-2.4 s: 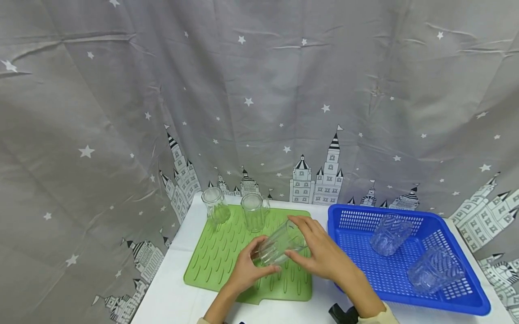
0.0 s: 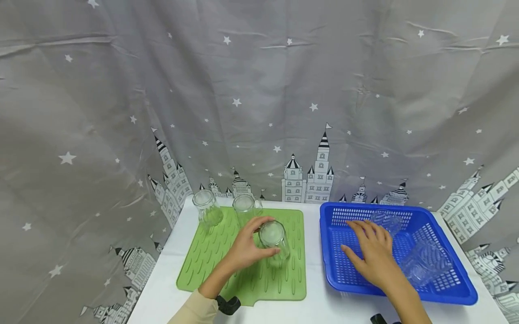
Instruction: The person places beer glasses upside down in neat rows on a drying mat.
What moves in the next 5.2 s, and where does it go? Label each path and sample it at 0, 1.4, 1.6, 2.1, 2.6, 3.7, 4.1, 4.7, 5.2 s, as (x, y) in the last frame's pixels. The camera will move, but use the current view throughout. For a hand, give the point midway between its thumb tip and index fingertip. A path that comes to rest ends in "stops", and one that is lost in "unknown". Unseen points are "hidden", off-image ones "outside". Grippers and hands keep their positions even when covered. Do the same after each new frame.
clear glass beer mug: (275, 243) (286, 219) (285, 217) stops
left hand: (268, 234) (280, 211) (279, 209) (279, 208) (279, 205) (263, 216) (257, 223) (235, 234) (205, 241)
right hand: (335, 233) (408, 243) stops

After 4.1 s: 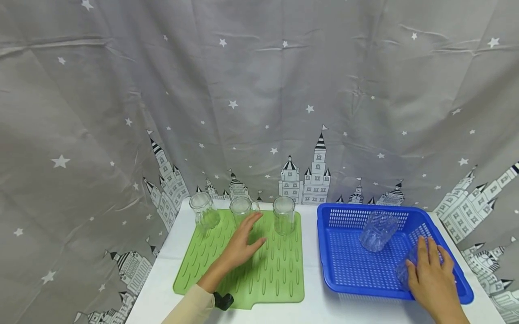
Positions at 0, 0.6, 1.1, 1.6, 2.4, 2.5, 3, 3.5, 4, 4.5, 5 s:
clear glass beer mug: (415, 269) (415, 269) (415, 269) (415, 269) (415, 269) (415, 269) (417, 268) (418, 265) (421, 253) (422, 250) (417, 248)
left hand: (254, 225) (233, 236) (202, 244) (182, 259) (185, 267) stops
right hand: (406, 246) (406, 246) (406, 247) (406, 247) (406, 247) (406, 247) (410, 248) (408, 248) (410, 233) (411, 230) (406, 230)

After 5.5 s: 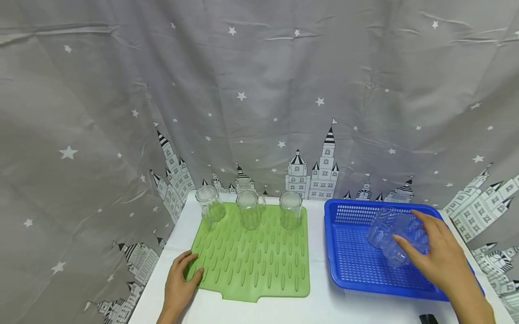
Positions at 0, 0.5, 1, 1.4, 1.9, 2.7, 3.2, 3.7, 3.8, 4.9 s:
clear glass beer mug: (406, 240) (394, 238) (376, 235) (363, 232) (351, 231) (328, 234) (312, 234) (296, 239) (293, 240) (267, 249)
right hand: (393, 223) (380, 221) (361, 218) (348, 217) (335, 217) (311, 220) (295, 223) (277, 226) (274, 227) (248, 238)

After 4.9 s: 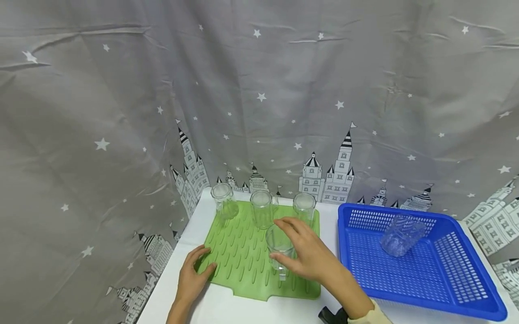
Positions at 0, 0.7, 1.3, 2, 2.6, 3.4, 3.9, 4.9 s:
clear glass beer mug: (281, 248) (281, 249) (279, 248) (283, 251) (284, 248) (257, 255) (259, 255) (244, 246)
left hand: (204, 254) (247, 253) (271, 258) (272, 258) (256, 249) (245, 241) (249, 241) (235, 233)
right hand: (263, 236) (263, 236) (261, 238) (268, 236) (283, 230) (282, 235) (288, 233) (321, 230)

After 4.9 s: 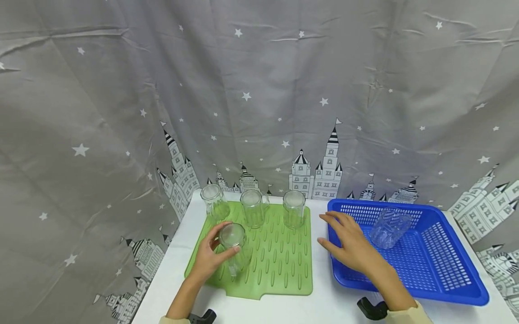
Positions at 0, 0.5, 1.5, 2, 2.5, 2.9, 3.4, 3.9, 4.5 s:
clear glass beer mug: (235, 247) (230, 240) (227, 233) stops
left hand: (225, 234) (219, 228) (217, 223) (217, 222) (215, 223) (199, 230) (198, 249) (203, 258) (203, 258)
right hand: (310, 227) (338, 223) (369, 214) (373, 214) (373, 215) stops

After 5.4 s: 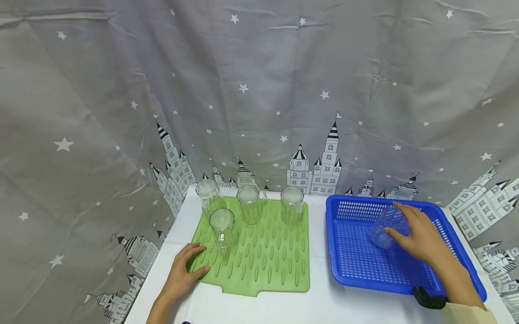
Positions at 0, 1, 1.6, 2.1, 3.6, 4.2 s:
clear glass beer mug: (390, 227) (406, 210) (404, 210) (392, 212) (334, 212) (310, 215)
right hand: (377, 215) (393, 198) (390, 199) (378, 199) (318, 202) (293, 207)

